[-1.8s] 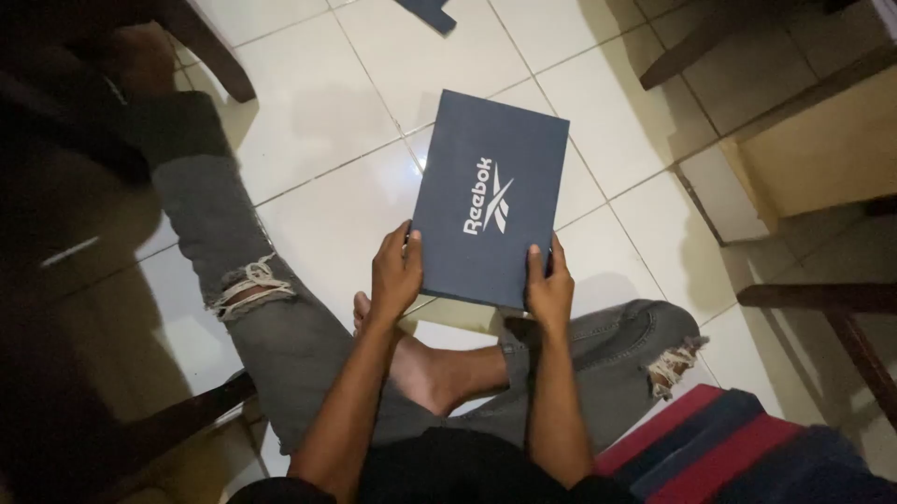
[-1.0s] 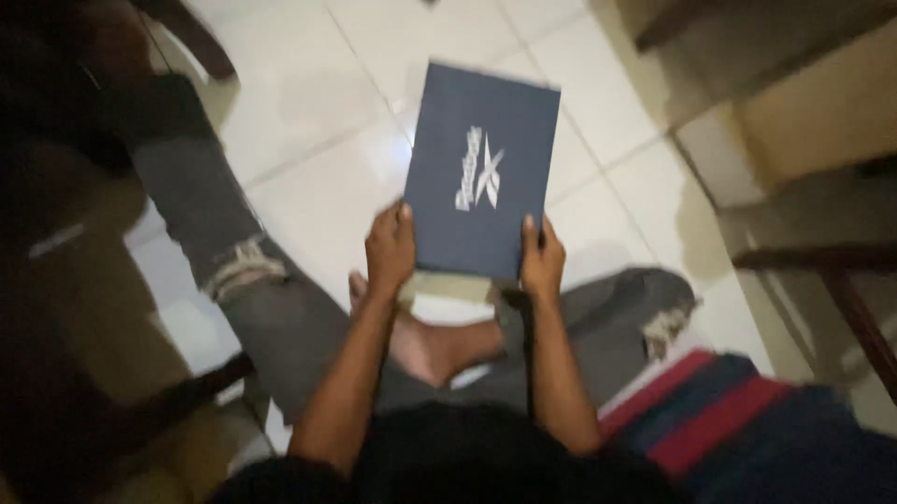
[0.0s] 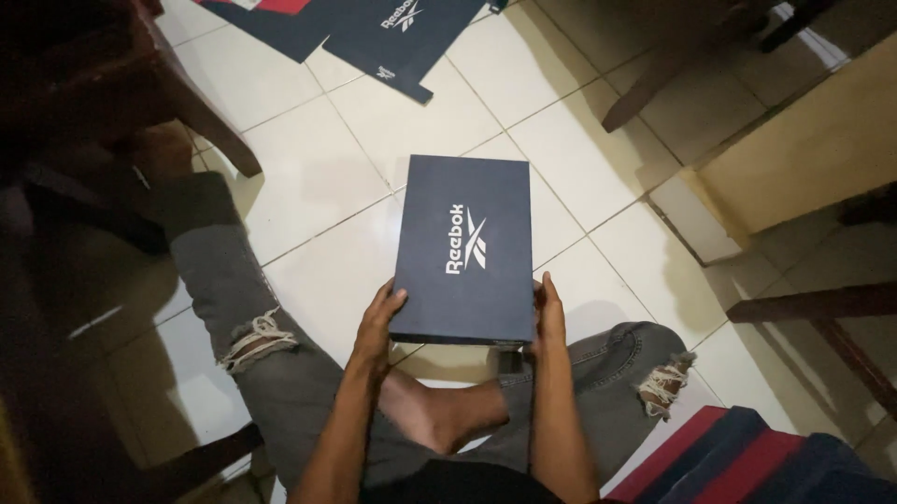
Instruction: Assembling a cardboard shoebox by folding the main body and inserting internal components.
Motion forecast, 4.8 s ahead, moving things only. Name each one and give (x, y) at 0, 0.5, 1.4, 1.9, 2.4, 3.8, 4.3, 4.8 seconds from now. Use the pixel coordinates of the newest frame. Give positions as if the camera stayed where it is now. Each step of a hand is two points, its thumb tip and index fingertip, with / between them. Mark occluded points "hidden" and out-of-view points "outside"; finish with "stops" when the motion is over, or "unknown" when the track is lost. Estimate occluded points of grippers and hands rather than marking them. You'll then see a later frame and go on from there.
assembled navy Reebok shoebox: (464, 249) (507, 218) outside outside outside hidden hidden hidden
unfolded cardboard shoebox blank: (367, 22) (367, 22) (367, 22) (367, 22) (367, 22) (367, 22) (414, 78) (405, 93)
left hand: (406, 286)/(401, 271) (438, 284)/(437, 254) outside/(795, 473) outside outside (418, 151)/(428, 158) (434, 131)/(436, 130) (488, 220)/(488, 227)
right hand: (546, 271)/(517, 275) (541, 292)/(523, 290) (561, 335)/(550, 330) (537, 320)/(526, 316) (526, 310)/(516, 310) (495, 272)/(492, 292) (499, 266)/(502, 288) (530, 261)/(515, 267)

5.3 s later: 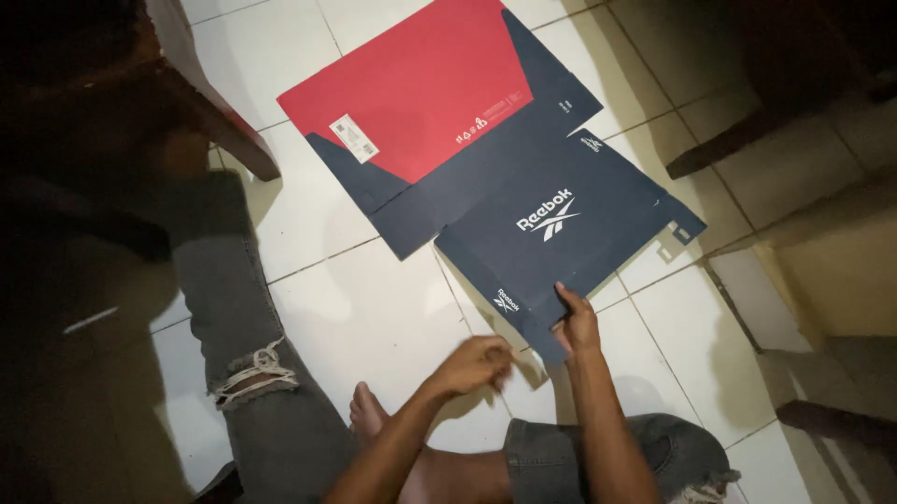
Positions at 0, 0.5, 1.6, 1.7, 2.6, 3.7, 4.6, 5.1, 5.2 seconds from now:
unfolded cardboard shoebox blank: (476, 161) (490, 189) (565, 191) (570, 207) (524, 225) (483, 223) (471, 244) stops
left hand: (513, 363)/(513, 366) (436, 323)/(418, 280) (350, 246)/(365, 236) (336, 238)/(345, 238) (391, 132)/(387, 132) (355, 311)/(337, 285) (380, 354)/(368, 306) (376, 314)/(378, 302) (376, 313)/(375, 306)
right hand: (561, 290)/(553, 296) (588, 307)/(585, 321) (613, 310)/(603, 304) (626, 312)/(612, 310) (573, 318)/(566, 315) (564, 333)/(567, 325) (571, 371)/(581, 325) (574, 335)/(579, 321) (574, 336)/(582, 324)

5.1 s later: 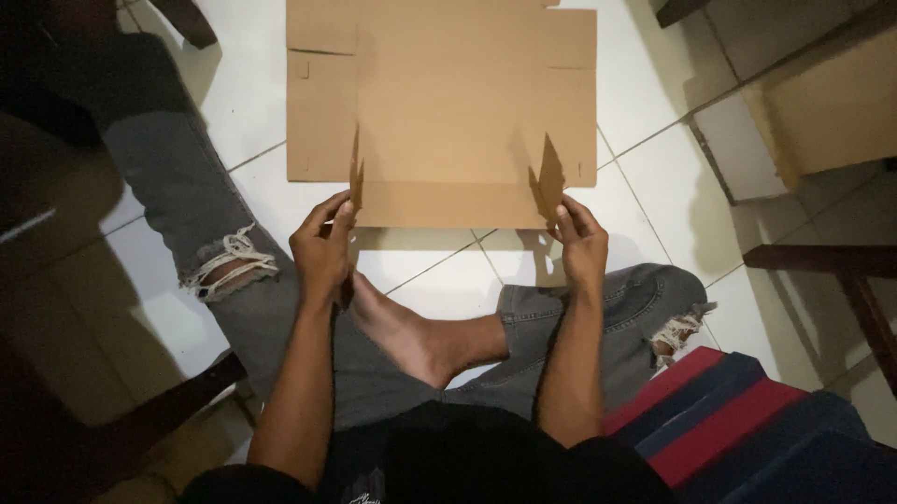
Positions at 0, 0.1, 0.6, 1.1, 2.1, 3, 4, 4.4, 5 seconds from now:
unfolded cardboard shoebox blank: (446, 98) (446, 101) (451, 111) (453, 111) (454, 111) (455, 113) (477, 124) stops
left hand: (348, 205)/(347, 192) (347, 204)/(345, 197) (353, 207)/(349, 202) (350, 203)/(337, 198) (356, 214)/(302, 188) (329, 206)/(323, 189) (415, 246)/(405, 237) (398, 240)/(395, 234) (394, 240)/(390, 237)
right hand: (560, 208)/(564, 195) (560, 210)/(567, 198) (566, 213)/(571, 210) (572, 211)/(573, 216) (569, 212)/(607, 204) (574, 208)/(577, 208) (419, 265)/(419, 240) (415, 263)/(413, 233) (415, 262)/(412, 223)

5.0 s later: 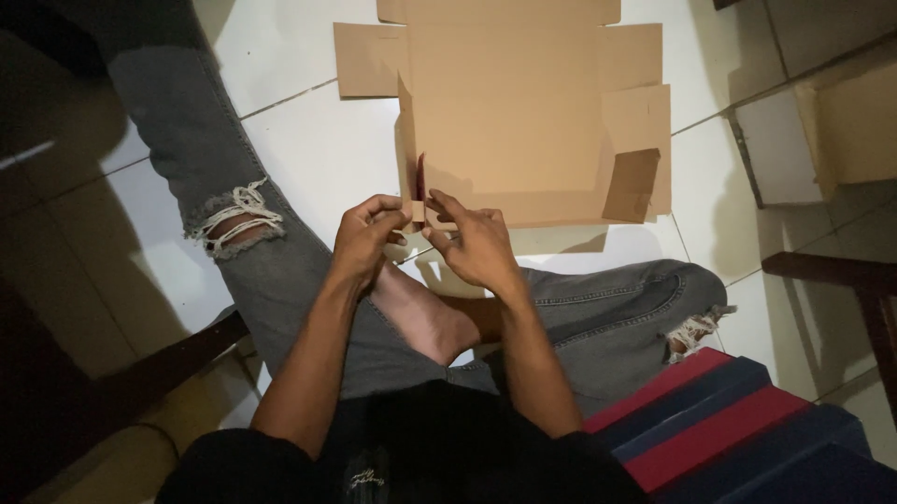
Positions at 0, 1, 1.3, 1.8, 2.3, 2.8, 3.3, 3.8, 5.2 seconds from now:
unfolded cardboard shoebox blank: (505, 98) (503, 96) (503, 95) (503, 95) (502, 98) (504, 100) (505, 100) (507, 102) (473, 107)
left hand: (409, 210)/(405, 206) (418, 213)/(408, 207) (417, 214)/(409, 207) (421, 215)/(413, 206) (420, 216)/(408, 205) (421, 209)/(411, 210) (424, 213)/(419, 206) (424, 214)/(420, 202) (324, 174)/(325, 183)
right hand: (430, 235)/(429, 193) (428, 230)/(425, 194) (428, 232)/(425, 193) (427, 231)/(424, 193) (423, 236)/(422, 195) (429, 235)/(424, 195) (426, 235)/(422, 196) (426, 237)/(420, 199) (571, 221)/(579, 210)

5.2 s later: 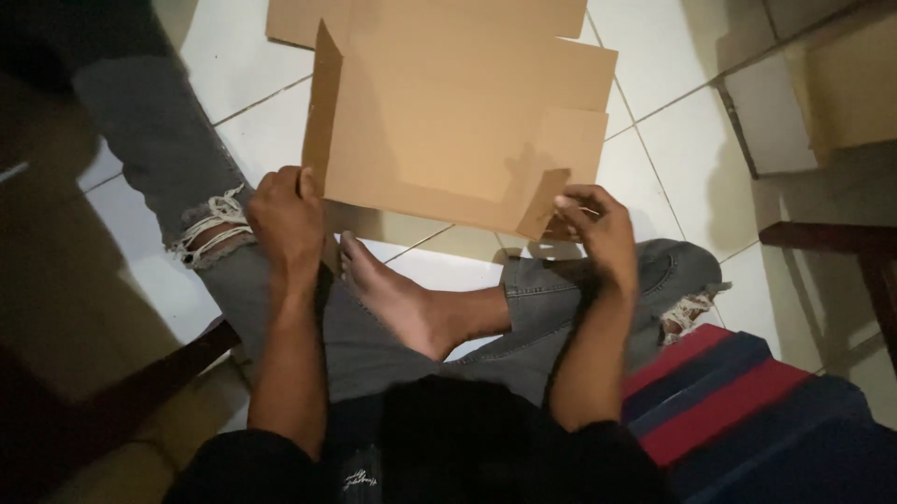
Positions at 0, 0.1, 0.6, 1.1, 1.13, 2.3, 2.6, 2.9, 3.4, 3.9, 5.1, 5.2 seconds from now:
unfolded cardboard shoebox blank: (448, 91) (448, 90) (455, 83) stops
left hand: (303, 172)/(304, 180) (304, 169)/(302, 177) (313, 177)/(292, 172) (557, 193)/(545, 204) (556, 191)/(544, 203) (540, 182)/(541, 186) (543, 184)/(541, 188) (552, 187)/(544, 188) (551, 184)/(541, 194) (552, 186)/(533, 202) (538, 219)/(537, 215) (534, 216)/(534, 213)
right hand: (557, 202)/(566, 190) (545, 202)/(555, 190) (542, 195)/(548, 191) (548, 197)/(551, 193) (547, 199)/(550, 193) (558, 215)/(563, 186) (558, 210)/(565, 186) (563, 211)/(570, 182) (554, 208)/(569, 189) (554, 207)/(565, 190) stops

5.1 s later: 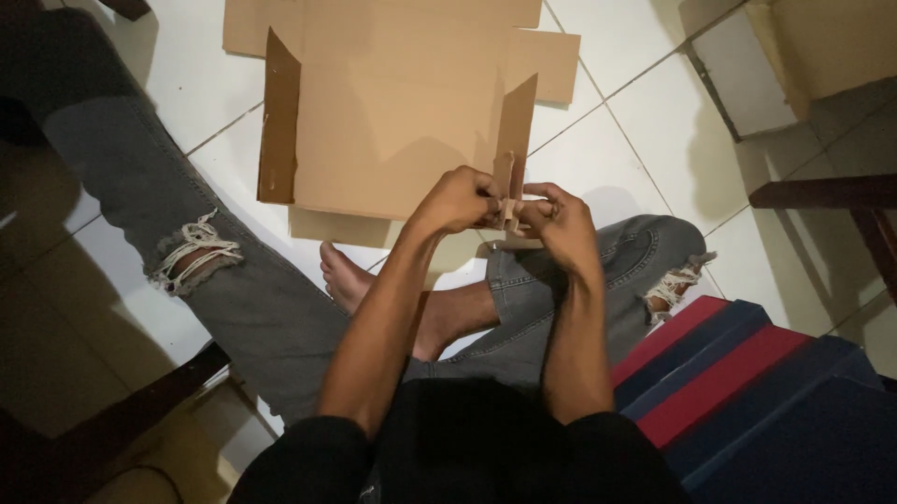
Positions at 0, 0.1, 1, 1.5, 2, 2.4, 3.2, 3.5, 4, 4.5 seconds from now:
unfolded cardboard shoebox blank: (402, 84) (400, 85) (403, 89) (402, 90) (400, 91) (401, 91) (401, 92) (399, 92) (406, 84) (406, 63)
left hand: (504, 214)/(504, 210) (500, 212)/(501, 209) (501, 193)/(491, 213) (512, 191)/(503, 212) (508, 210)/(505, 211) (500, 210)/(504, 203) (500, 209)/(502, 202) (502, 197)/(497, 192) (511, 231)/(508, 217) (515, 224)/(509, 216)
right hand: (517, 206)/(521, 189) (519, 211)/(520, 182) (510, 203)/(525, 190) (518, 206)/(517, 183) (506, 217)/(512, 189) (518, 200)/(520, 189) (514, 202)/(511, 190) (506, 202)/(513, 190) (509, 192)/(515, 189) (513, 188)/(518, 192)

